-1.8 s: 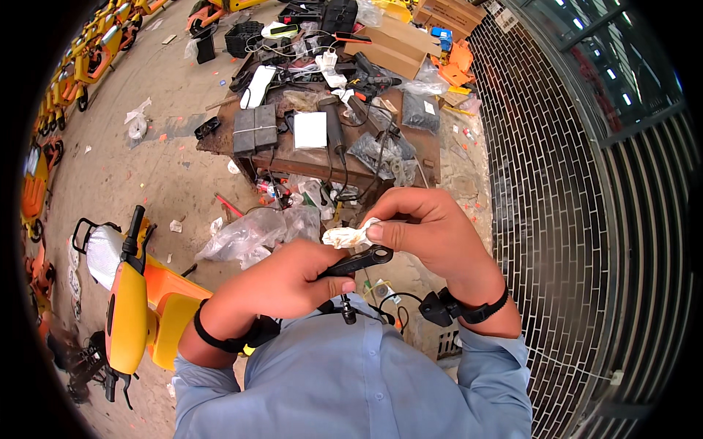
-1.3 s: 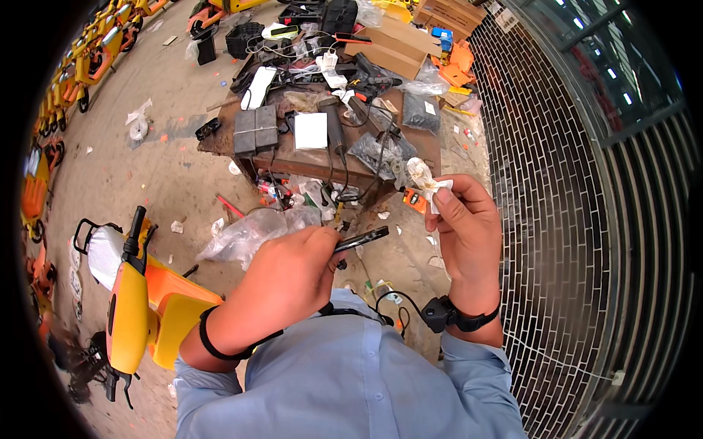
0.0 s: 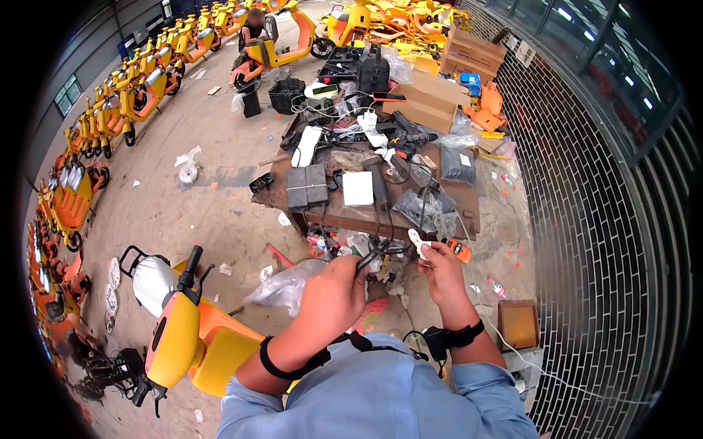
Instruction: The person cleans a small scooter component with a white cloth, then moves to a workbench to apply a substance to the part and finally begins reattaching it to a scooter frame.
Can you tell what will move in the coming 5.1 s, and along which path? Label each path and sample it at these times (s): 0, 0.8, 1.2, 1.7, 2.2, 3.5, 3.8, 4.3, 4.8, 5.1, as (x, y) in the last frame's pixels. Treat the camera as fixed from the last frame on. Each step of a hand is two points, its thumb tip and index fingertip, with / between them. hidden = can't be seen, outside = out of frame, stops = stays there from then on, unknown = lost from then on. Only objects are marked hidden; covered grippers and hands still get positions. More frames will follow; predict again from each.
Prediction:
black metal lever arm with ring ends: (367, 260) (259, 261) (266, 257) (253, 230) (293, 185) (331, 139) stops
small dark metal shaft pin: hidden (284, 269) (289, 260) (273, 223) (337, 167) (355, 151) (356, 150) (357, 149) (351, 151) (349, 152)
left hand: (362, 275)/(357, 270) (271, 266)/(274, 271) (275, 262)/(280, 265) (262, 231)/(269, 234) (300, 183)/(303, 190) (341, 146)/(334, 147) (340, 148)/(333, 148) (343, 147)/(336, 148) stops
right hand: (423, 248)/(420, 248) (451, 358)/(449, 359) (367, 288)/(367, 287) (272, 233)/(264, 234) (337, 171)/(334, 175) (362, 154)/(362, 154) (359, 153)/(360, 152) (364, 151)/(365, 149) (358, 153)/(358, 154) (355, 153)/(355, 154)

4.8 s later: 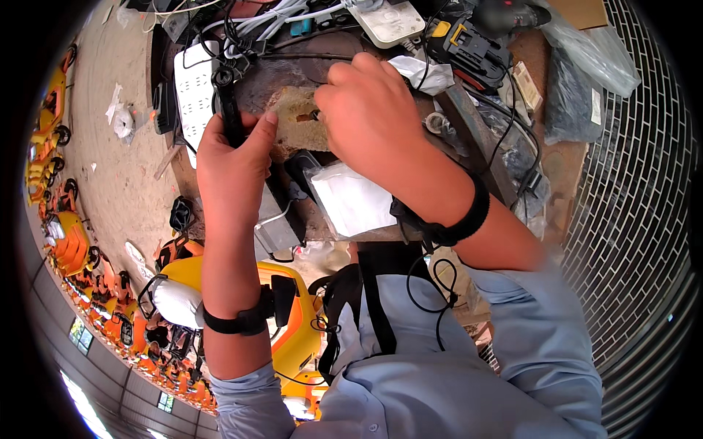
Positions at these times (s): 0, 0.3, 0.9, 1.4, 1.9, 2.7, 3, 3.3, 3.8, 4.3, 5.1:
black metal lever arm with ring ends: (230, 112) (230, 110) (230, 110) (235, 112) (235, 127) (224, 145) (229, 139) (216, 170) (198, 316) (205, 411) outside
small dark metal shaft pin: (311, 115) (305, 111) (304, 114) (304, 117) (308, 125) (320, 128) (327, 132) (334, 133) (272, 250) (206, 431) outside
yellowish plastic bag of grease: (298, 119) (295, 120) (291, 119) (295, 121) (298, 135) (305, 140) (311, 138) (309, 137) (309, 137) (309, 137) hidden
left hand: (274, 113)/(257, 123) (275, 115)/(257, 124) (271, 115)/(255, 124) (273, 122)/(257, 131) (271, 140)/(255, 147) (258, 156)/(246, 162) (261, 147)/(250, 155) (245, 171)/(245, 183) (215, 330)/(228, 325) (209, 416)/(215, 408) outside
right hand: (335, 113)/(337, 114) (324, 112)/(326, 112) (318, 101)/(315, 99) (321, 108)/(321, 103) (318, 118)/(321, 109) (330, 112)/(336, 103) (337, 114)/(347, 111) (351, 102)/(355, 131) (301, 245)/(309, 263) outside/(227, 431) outside

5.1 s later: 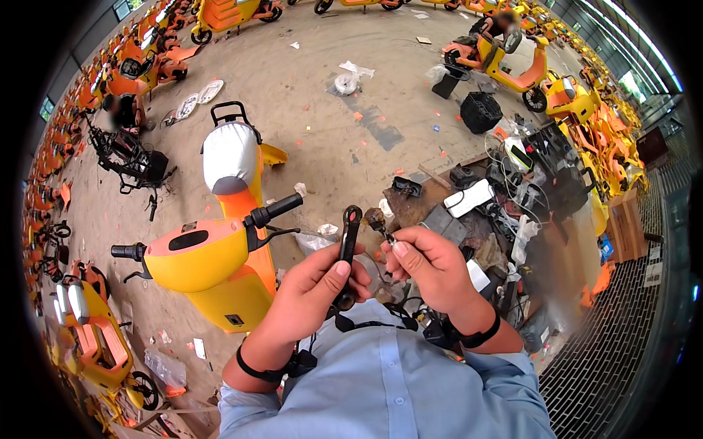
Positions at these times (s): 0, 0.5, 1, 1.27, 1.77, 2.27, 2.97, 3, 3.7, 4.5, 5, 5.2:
black metal lever arm with ring ends: (347, 250) (340, 268) (342, 277) (342, 280) (347, 279) (349, 271) (356, 265) (357, 265) (363, 266) (363, 262) stops
small dark metal shaft pin: (381, 227) (372, 242) (371, 252) (375, 249) (384, 245) (381, 239) (387, 231) (387, 231) (410, 223) (403, 240) stops
left hand: (345, 263)/(363, 252) (339, 282)/(357, 267) (340, 291)/(359, 276) (343, 294)/(359, 278) (345, 292)/(363, 280) (345, 283)/(369, 271) (349, 271)/(373, 267) (349, 270)/(373, 267) (360, 273)/(380, 266) (364, 267)/(380, 261) stops
right hand: (400, 246)/(387, 249) (389, 261)/(385, 256) (388, 269)/(388, 259) (394, 265)/(397, 255) (403, 259)/(408, 248) (400, 250)/(405, 240) (413, 240)/(414, 230) (414, 239)/(415, 231) (428, 237)/(438, 228) (431, 240)/(420, 246) (432, 240)/(425, 249) (429, 241)/(426, 248)

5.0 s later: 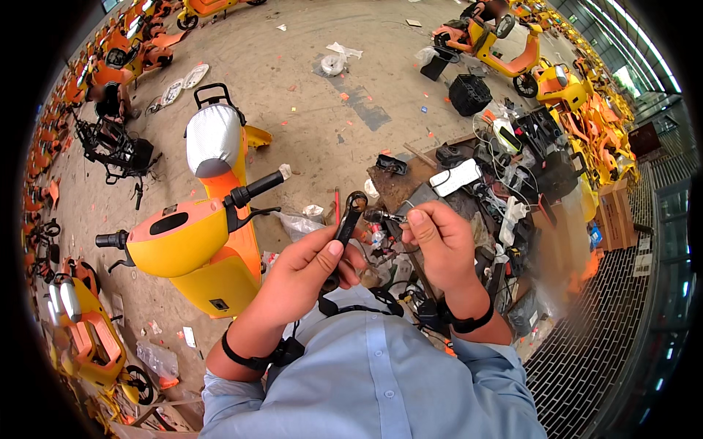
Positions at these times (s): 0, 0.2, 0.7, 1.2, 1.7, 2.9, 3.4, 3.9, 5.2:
black metal lever arm with ring ends: (342, 238) (343, 237) (346, 239) (349, 243) (350, 241) (350, 239) (351, 239) (351, 229) (355, 222)
small dark metal shaft pin: (383, 216) (382, 216) (386, 215) (386, 214) (388, 209) (388, 205) (399, 203) (404, 204) (390, 206)
left hand: (339, 243)/(358, 235) (340, 243)/(356, 233) (343, 245)/(360, 238) (346, 249)/(363, 242) (346, 247)/(368, 242) (344, 239)/(366, 238) (343, 238)/(366, 241) (347, 236)/(365, 230) (362, 245)/(356, 209)
right hand: (413, 214)/(406, 224) (410, 215)/(407, 223) (409, 219)/(413, 217) (413, 216)/(408, 217) (405, 217)/(413, 210) (408, 213)/(414, 206) (426, 212)/(429, 209) (426, 208)/(426, 200) (411, 218)/(407, 211)

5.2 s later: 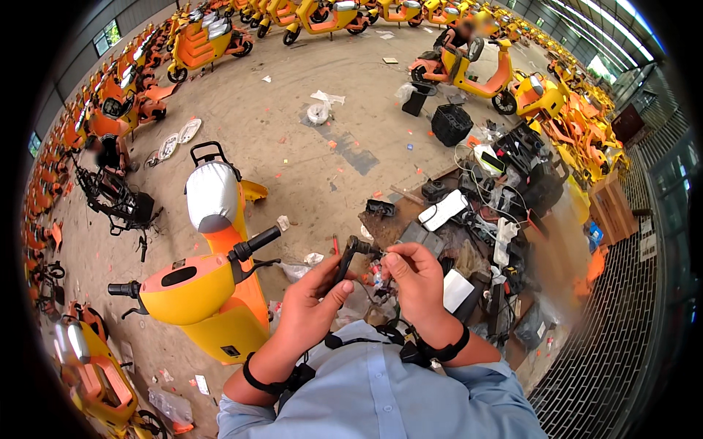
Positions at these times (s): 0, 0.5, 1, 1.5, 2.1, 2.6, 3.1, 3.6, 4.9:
black metal lever arm with ring ends: (343, 267) (339, 268) (336, 276) (262, 288) (234, 295) (266, 297) (324, 314) (313, 351) outside
small dark metal shaft pin: (371, 250) (368, 252) (372, 251) (285, 264) (240, 277) (284, 280) (345, 289) (319, 323) outside
left hand: (350, 286)/(343, 256) (346, 287)/(339, 257) (344, 289)/(337, 260) (271, 305)/(261, 275) (239, 307)/(239, 284) (273, 312)/(274, 287) (337, 320)/(324, 300) (329, 364)/(310, 345) outside
right hand: (391, 258)/(388, 252) (390, 255)/(382, 255) (390, 243)/(381, 264) (299, 243)/(309, 280) (251, 274)/(261, 274) (305, 292)/(312, 281) (365, 284)/(367, 288) (335, 321)/(330, 312) outside

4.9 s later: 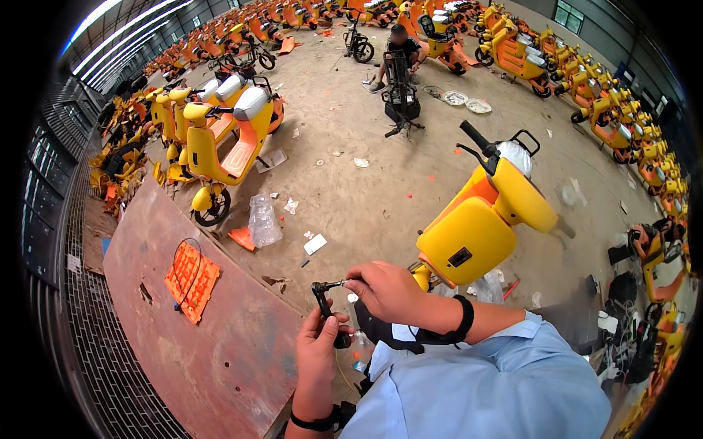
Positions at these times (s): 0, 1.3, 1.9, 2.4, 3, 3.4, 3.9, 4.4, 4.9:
black metal lever arm with ring ends: (326, 312) (316, 58) (309, 43) (304, 31) (288, 26) (284, 26) (275, 26) (260, 27) (243, 32)
small dark metal shaft pin: (333, 284) (325, 51) (319, 41) (311, 27) (292, 21) (288, 21) (277, 22) (264, 23) (245, 29)
left hand: (331, 318)/(331, 303) (319, 59)/(317, 59) (311, 44)/(311, 42) (307, 30)/(305, 31) (289, 26)/(289, 27) (285, 25)/(285, 27) (276, 25)/(276, 27) (260, 27)/(261, 28) (243, 32)/(243, 33)
right hand: (350, 286)/(355, 279) (331, 50)/(332, 51) (323, 38)/(322, 42) (314, 25)/(314, 28) (293, 21)/(294, 21) (290, 21)/(291, 21) (279, 21)/(281, 22) (265, 23)/(266, 25) (246, 28)/(247, 29)

